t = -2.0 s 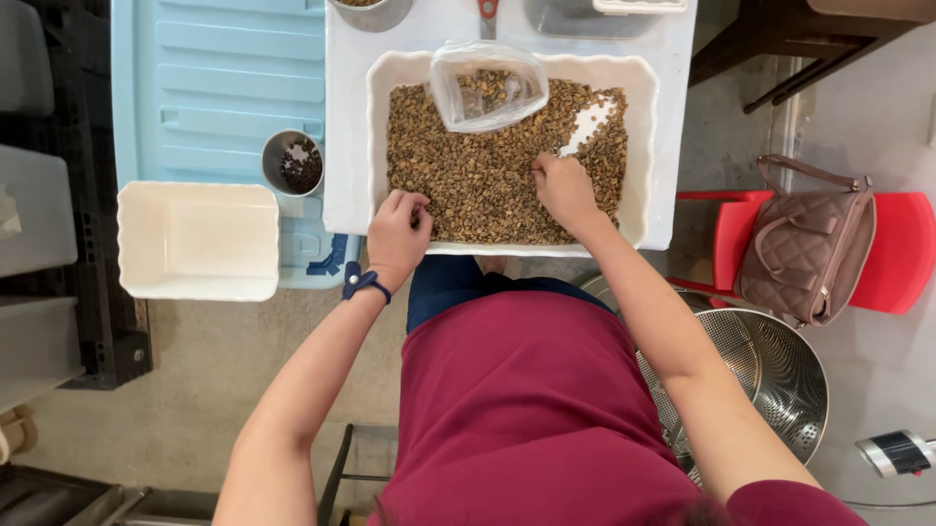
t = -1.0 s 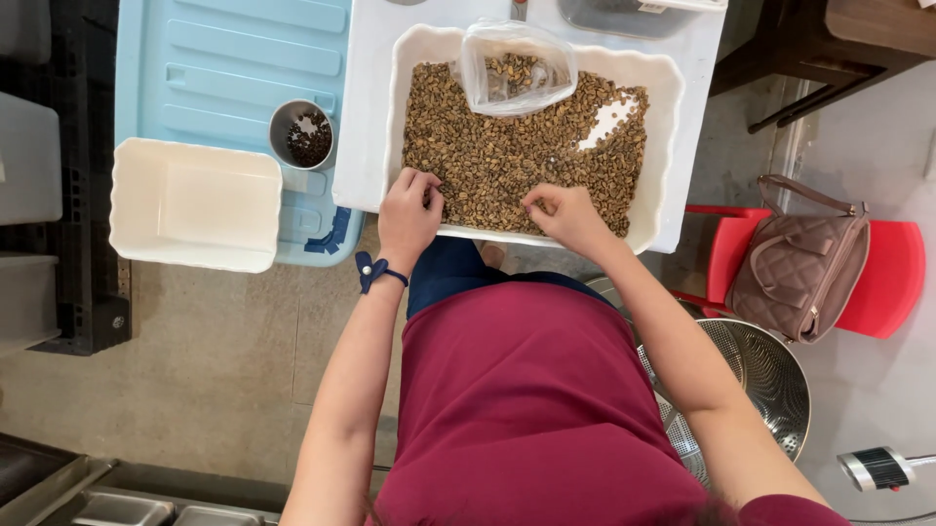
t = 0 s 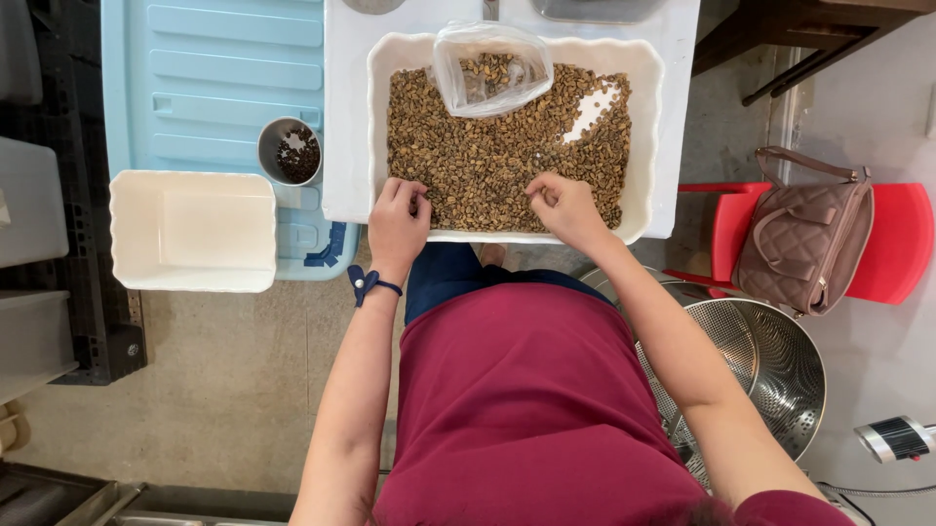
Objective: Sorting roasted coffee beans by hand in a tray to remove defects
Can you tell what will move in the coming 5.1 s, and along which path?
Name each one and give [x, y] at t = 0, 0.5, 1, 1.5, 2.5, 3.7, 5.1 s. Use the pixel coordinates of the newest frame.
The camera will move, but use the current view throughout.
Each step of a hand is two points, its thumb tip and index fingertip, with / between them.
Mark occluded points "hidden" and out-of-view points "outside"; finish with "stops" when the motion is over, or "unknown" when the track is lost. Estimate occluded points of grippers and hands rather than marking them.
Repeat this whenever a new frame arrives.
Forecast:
right hand: [538, 200]/[528, 198] [525, 196]/[517, 193] [516, 195]/[509, 190] [542, 178]/[534, 191] [510, 203]/[510, 199] [533, 219]/[529, 214] [547, 193]/[522, 180]

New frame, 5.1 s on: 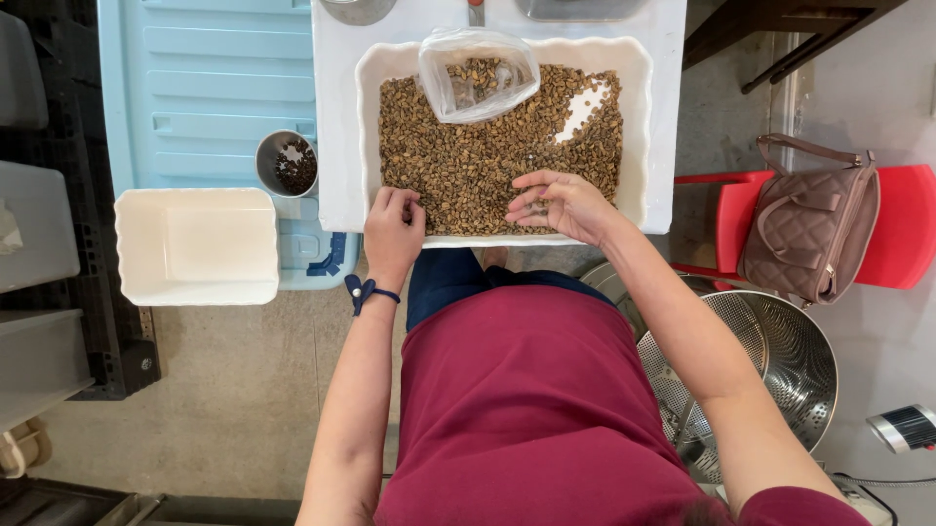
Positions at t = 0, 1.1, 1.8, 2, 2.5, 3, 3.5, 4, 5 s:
right hand: [539, 196]/[513, 185] [556, 181]/[547, 181] [513, 150]/[512, 147] [512, 149]/[512, 152] [536, 146]/[518, 155] [495, 164]/[489, 156] [498, 167]/[498, 168] [491, 154]/[482, 149] [506, 154]/[488, 165]

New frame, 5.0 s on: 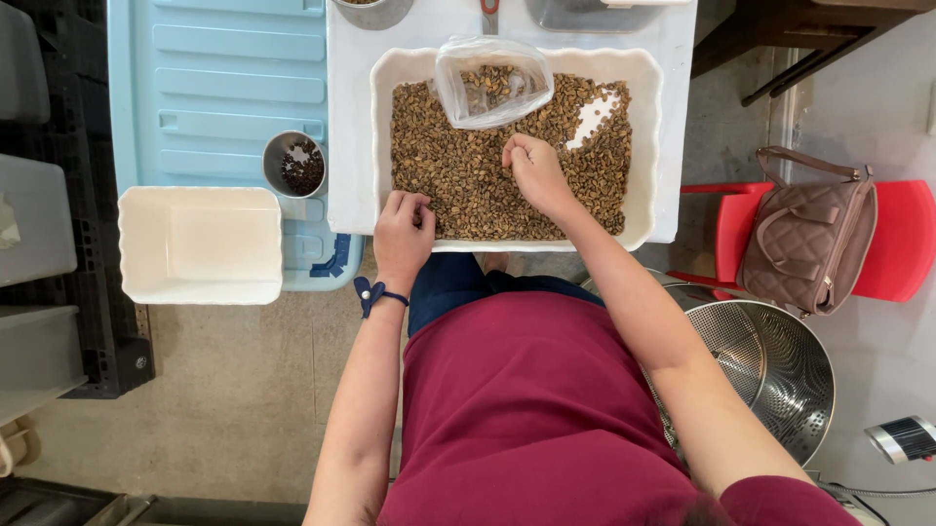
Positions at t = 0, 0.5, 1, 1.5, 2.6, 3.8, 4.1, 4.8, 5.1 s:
left hand: [418, 207]/[426, 204] [417, 205]/[425, 204] [418, 204]/[426, 203] [417, 205]/[425, 202] [417, 206]/[424, 202] [413, 203]/[419, 198] [400, 199]/[406, 181] stops
right hand: [519, 157]/[500, 168] [462, 199]/[451, 189] [550, 208]/[546, 201] [490, 189]/[482, 185] [504, 186]/[493, 203] [468, 203]/[460, 217] [449, 222]/[439, 224] [444, 222]/[433, 214] [443, 224]/[431, 210]

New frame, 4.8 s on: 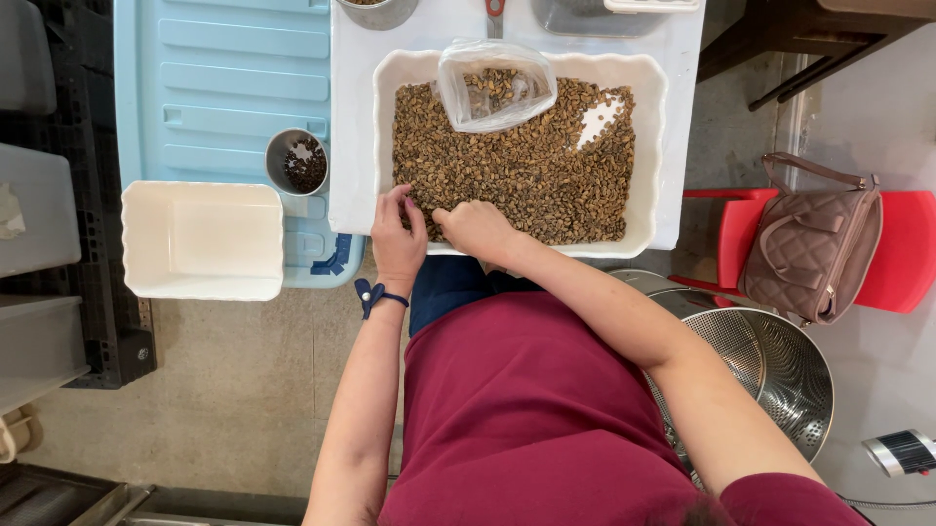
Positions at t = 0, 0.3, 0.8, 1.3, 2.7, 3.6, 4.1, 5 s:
right hand: [445, 224]/[434, 215] [444, 225]/[433, 211] [473, 214]/[472, 208] [532, 193]/[525, 199] [505, 236]/[497, 233] [498, 237]/[492, 236] [494, 230]/[493, 230] [551, 201]/[545, 196]

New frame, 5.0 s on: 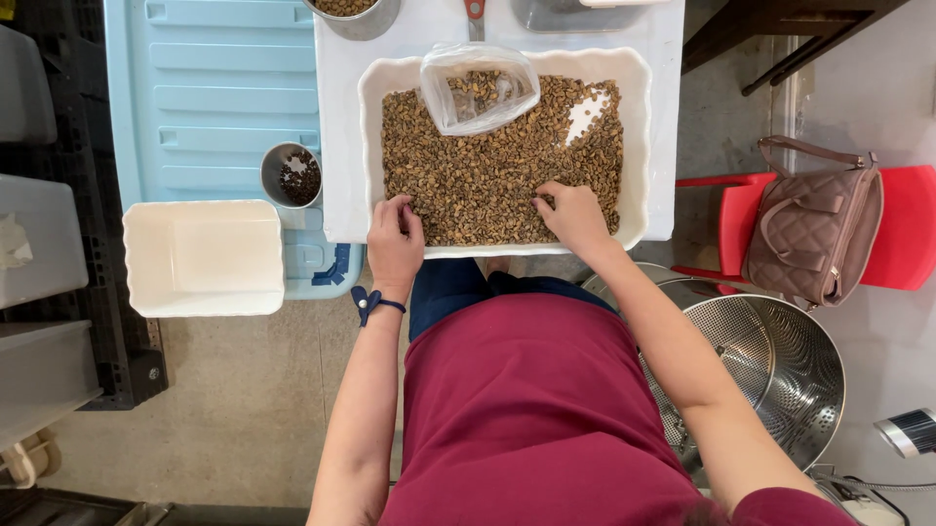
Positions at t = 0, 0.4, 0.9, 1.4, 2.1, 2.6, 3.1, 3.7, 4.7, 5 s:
right hand: [542, 199]/[536, 195] [537, 198]/[538, 201] [557, 191]/[545, 205] [538, 218]/[528, 212] [530, 199]/[519, 195] [523, 208]/[516, 200] [497, 206]/[492, 200] [505, 191]/[500, 205] [470, 202]/[465, 205] [481, 194]/[474, 205]

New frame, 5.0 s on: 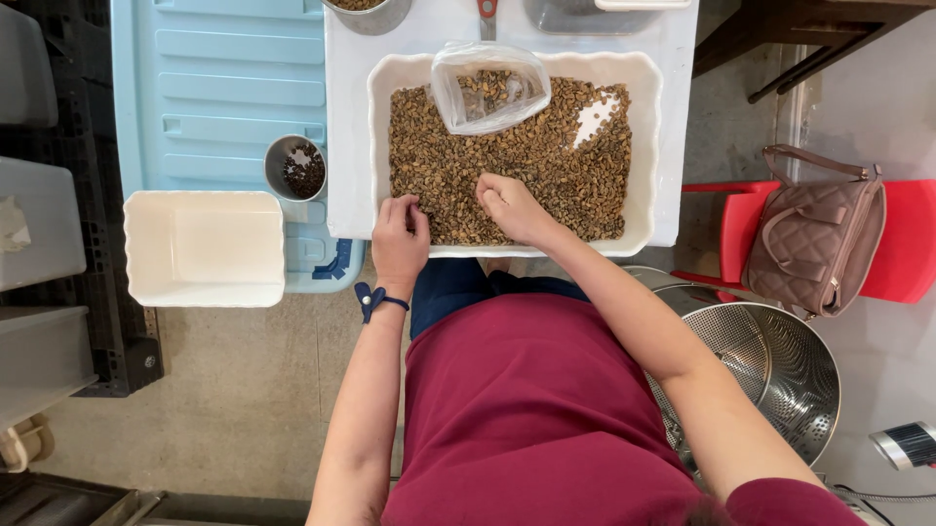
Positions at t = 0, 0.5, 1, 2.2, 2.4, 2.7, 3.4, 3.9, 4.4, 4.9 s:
right hand: [487, 194]/[480, 205] [467, 214]/[462, 217] [481, 202]/[475, 200] [473, 90]/[466, 103] [476, 102]/[483, 113] [491, 100]/[481, 97] [506, 155]/[504, 157] [516, 166]/[507, 156] [470, 181]/[464, 175] [461, 174]/[457, 179]

